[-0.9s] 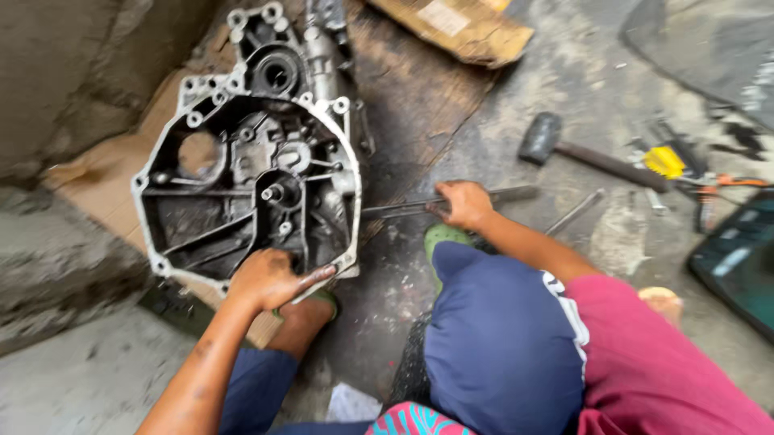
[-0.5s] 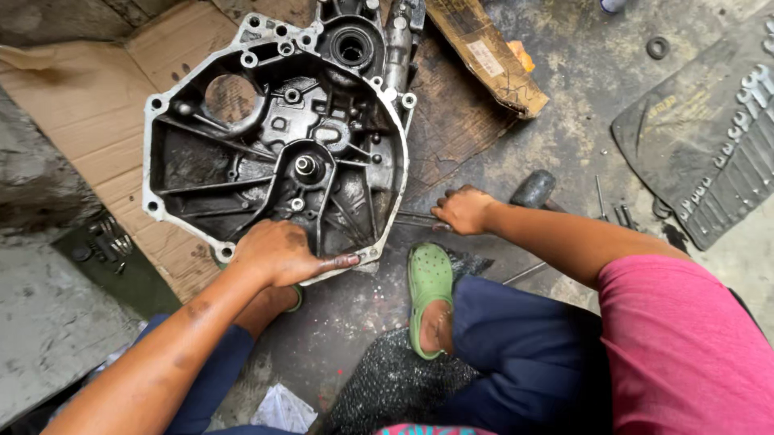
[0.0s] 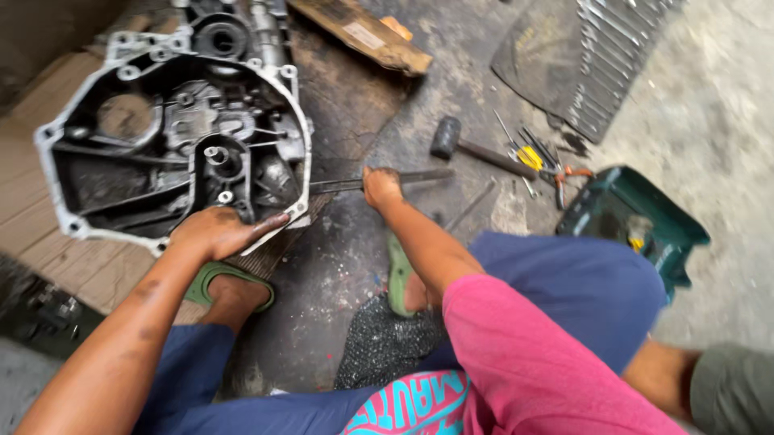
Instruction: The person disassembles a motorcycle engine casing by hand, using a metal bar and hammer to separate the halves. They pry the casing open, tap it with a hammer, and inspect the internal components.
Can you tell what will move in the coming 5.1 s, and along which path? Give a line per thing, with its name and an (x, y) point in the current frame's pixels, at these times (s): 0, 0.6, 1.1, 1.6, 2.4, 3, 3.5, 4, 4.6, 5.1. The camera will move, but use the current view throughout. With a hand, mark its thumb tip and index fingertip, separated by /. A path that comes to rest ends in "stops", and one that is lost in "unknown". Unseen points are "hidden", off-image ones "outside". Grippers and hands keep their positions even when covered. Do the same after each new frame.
aluminium engine casing: (187, 139) (209, 158) (196, 140) (192, 147) (185, 150) (190, 150) (186, 153) (185, 151) (193, 155) (194, 148)
dark metal pry bar: (379, 181) (366, 207) (369, 198) stops
long silver metal bar: (463, 214) (463, 214) (463, 214) (463, 214) (424, 175) (388, 140) (368, 145) (361, 130) (368, 129) (348, 137)
left hand: (282, 220)/(231, 250) (289, 261)/(226, 272) (270, 249)/(203, 267) (214, 280)/(251, 271) (257, 266)/(198, 271) (259, 269)/(204, 264) (258, 271)/(196, 276) (268, 261)/(211, 262) (271, 249)/(237, 261) (281, 247)/(213, 265)
right hand: (362, 173)/(368, 170) (362, 210)/(365, 205) (462, 135)/(468, 132) (475, 223)/(484, 213) unknown

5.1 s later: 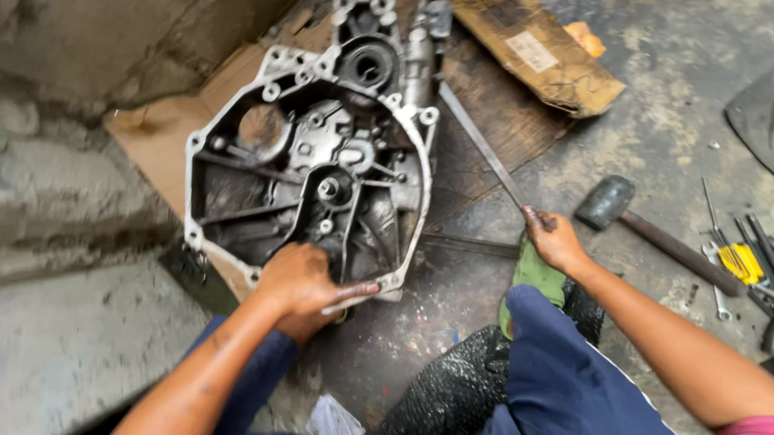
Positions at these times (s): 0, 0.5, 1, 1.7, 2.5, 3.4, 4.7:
aluminium engine casing: (321, 169) (314, 174) (316, 175) (316, 179) (304, 163) (304, 182) (310, 179)
long silver metal bar: (490, 157) (509, 151) (493, 140) (474, 156) (613, 30) (482, 179) (458, 167)
left hand: (372, 293)/(311, 283) (370, 299)/(312, 291) (379, 296)/(330, 288) (374, 308)/(321, 300) (355, 304)/(321, 288) (355, 314)/(318, 275) (374, 309)/(317, 304)
right hand: (526, 209)/(532, 234) (551, 200)/(566, 237) (522, 183)/(535, 213) (508, 204)/(517, 235) (627, 113)/(618, 129) (540, 240)/(542, 260) (488, 210)/(493, 233)

